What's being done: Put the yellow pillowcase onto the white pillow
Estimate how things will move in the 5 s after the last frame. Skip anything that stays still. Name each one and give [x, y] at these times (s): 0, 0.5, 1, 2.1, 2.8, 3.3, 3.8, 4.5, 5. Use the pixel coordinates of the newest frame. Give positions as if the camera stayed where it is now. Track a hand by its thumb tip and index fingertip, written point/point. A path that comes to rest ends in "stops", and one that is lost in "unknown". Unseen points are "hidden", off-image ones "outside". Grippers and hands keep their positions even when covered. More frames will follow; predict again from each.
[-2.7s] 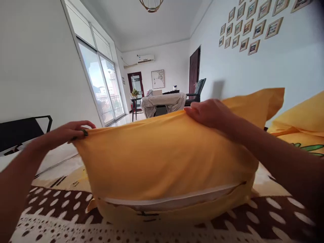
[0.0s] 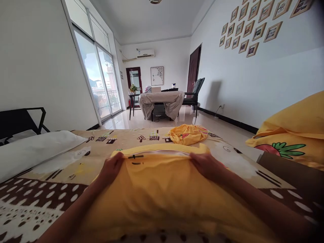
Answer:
yellow pillowcase: [159, 189] [152, 164] [158, 182] [143, 187] [151, 182] [147, 156] [150, 156] [147, 152] [151, 157]
white pillow: [159, 155] [153, 126] [156, 150] [139, 157] [140, 157] [134, 166] [145, 167] [153, 157] [140, 168]
left hand: [124, 159]/[123, 164] [98, 134]/[102, 132] [128, 158]/[126, 159] [114, 159]/[104, 170] [110, 154]/[106, 159] [189, 159]/[183, 162] [186, 166]/[183, 168] [187, 166]/[187, 163] [186, 161]/[190, 157]
right hand: [190, 159]/[194, 165] [194, 128]/[193, 123] [184, 152]/[189, 155] [163, 156]/[168, 158] [171, 147]/[174, 153] [168, 149]/[163, 152] [185, 151]/[180, 154] [193, 147]/[189, 149] [186, 150]/[181, 151]

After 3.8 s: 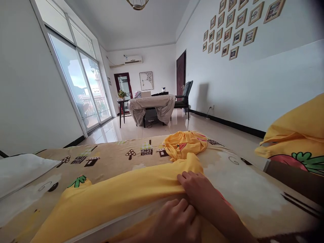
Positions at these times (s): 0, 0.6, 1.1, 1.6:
yellow pillowcase: [137, 199] [131, 193] [139, 194] [134, 199]
white pillow: [129, 221] [142, 197] [122, 217] [113, 227]
left hand: [196, 218]/[192, 223] [198, 217]/[195, 206] [192, 196]/[195, 186] [190, 198]/[196, 190]
right hand: [189, 183]/[182, 186] [201, 178]/[195, 181] [190, 179]/[182, 179] [191, 181]/[181, 168]

